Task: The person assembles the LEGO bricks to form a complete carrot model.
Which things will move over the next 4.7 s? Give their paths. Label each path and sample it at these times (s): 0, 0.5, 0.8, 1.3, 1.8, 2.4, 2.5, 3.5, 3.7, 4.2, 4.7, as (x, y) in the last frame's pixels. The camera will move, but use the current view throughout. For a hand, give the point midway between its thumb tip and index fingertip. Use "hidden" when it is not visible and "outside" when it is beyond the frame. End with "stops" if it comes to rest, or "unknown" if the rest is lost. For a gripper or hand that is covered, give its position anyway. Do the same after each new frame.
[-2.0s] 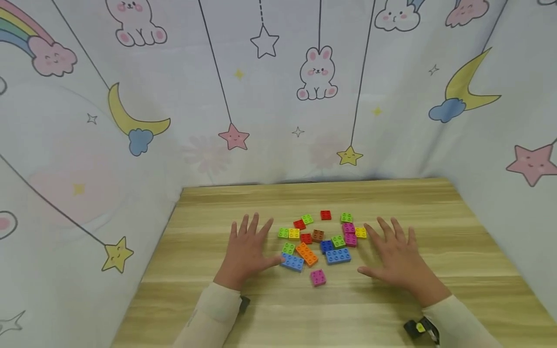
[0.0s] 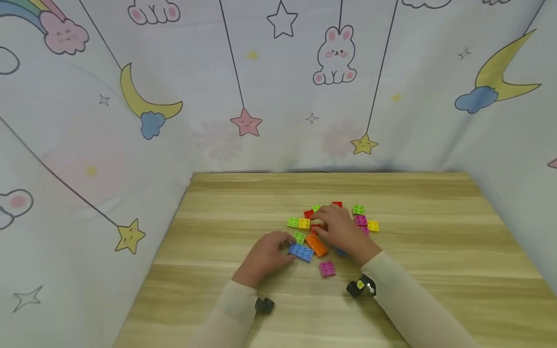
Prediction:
lime green square brick: (293, 222) (292, 222) (292, 216) (327, 274) (325, 286) (325, 279) (325, 280) hidden hidden hidden hidden
light blue long brick: (301, 252) (301, 252) (301, 252) (301, 252) (302, 252) (306, 259) (312, 263) (324, 275) stops
left hand: (291, 249) (290, 249) (290, 249) (292, 249) (292, 250) (298, 259) (302, 263) (313, 277) stops
right hand: (306, 223) (289, 225) (288, 219) (319, 273) (318, 284) (322, 279) stops

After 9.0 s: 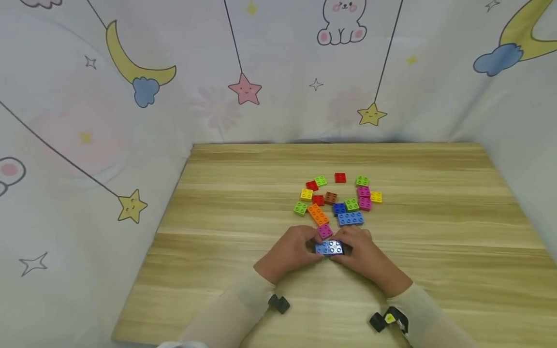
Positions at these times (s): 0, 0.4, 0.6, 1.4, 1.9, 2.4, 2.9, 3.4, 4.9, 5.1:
light blue long brick: (351, 218) (351, 218) (351, 218) (351, 218) (351, 220) (351, 221) (341, 236) stops
left hand: (318, 250) (318, 250) (317, 250) (316, 245) (317, 241) stops
right hand: (324, 250) (324, 248) (324, 248) (331, 235) (344, 221) (344, 222) (334, 238) (331, 241) stops

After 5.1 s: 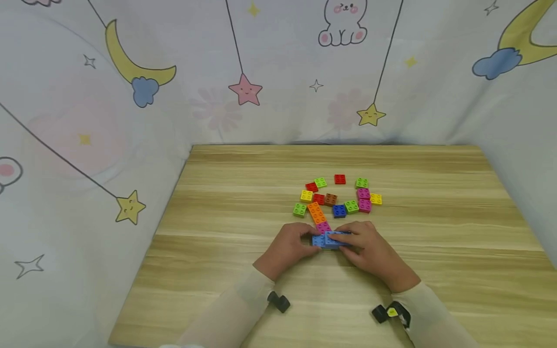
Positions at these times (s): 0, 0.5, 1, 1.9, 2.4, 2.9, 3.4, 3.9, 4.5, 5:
orange long brick: (317, 214) (317, 214) (317, 214) (317, 214) (317, 214) (318, 215) (317, 217) (313, 223) (313, 236) (313, 236)
left hand: (316, 241) (316, 241) (316, 241) (316, 240) (315, 235) (314, 214) (312, 215) (309, 223) (309, 237) (310, 238)

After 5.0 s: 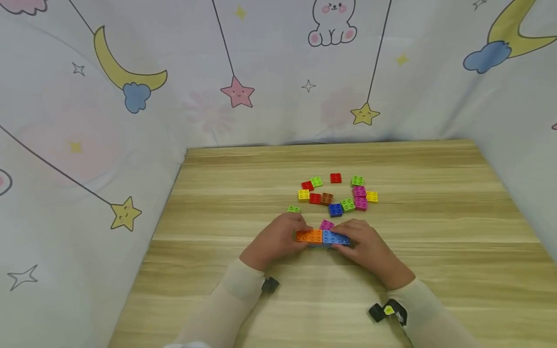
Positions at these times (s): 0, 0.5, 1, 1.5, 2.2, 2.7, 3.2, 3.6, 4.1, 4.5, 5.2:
magenta square brick: (326, 225) (326, 225) (326, 225) (326, 225) (326, 225) (325, 230) (328, 226) (339, 225) (336, 237) stops
right hand: (325, 238) (326, 239) (326, 239) (326, 239) (333, 222) (322, 227) (323, 226) (333, 224) (332, 237) (329, 231) (331, 232)

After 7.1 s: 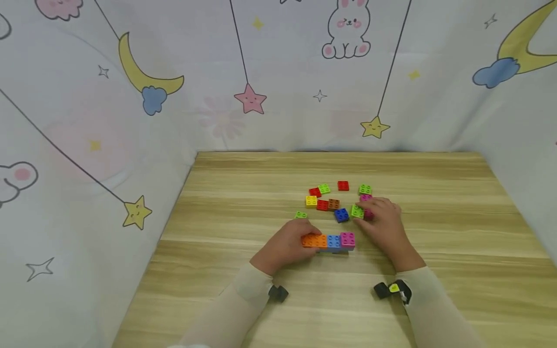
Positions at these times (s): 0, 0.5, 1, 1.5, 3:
lime green square brick: (357, 212) (339, 230) (336, 234) (336, 235) (335, 239)
right hand: (348, 212) (331, 231) (327, 236) (327, 237) (360, 213)

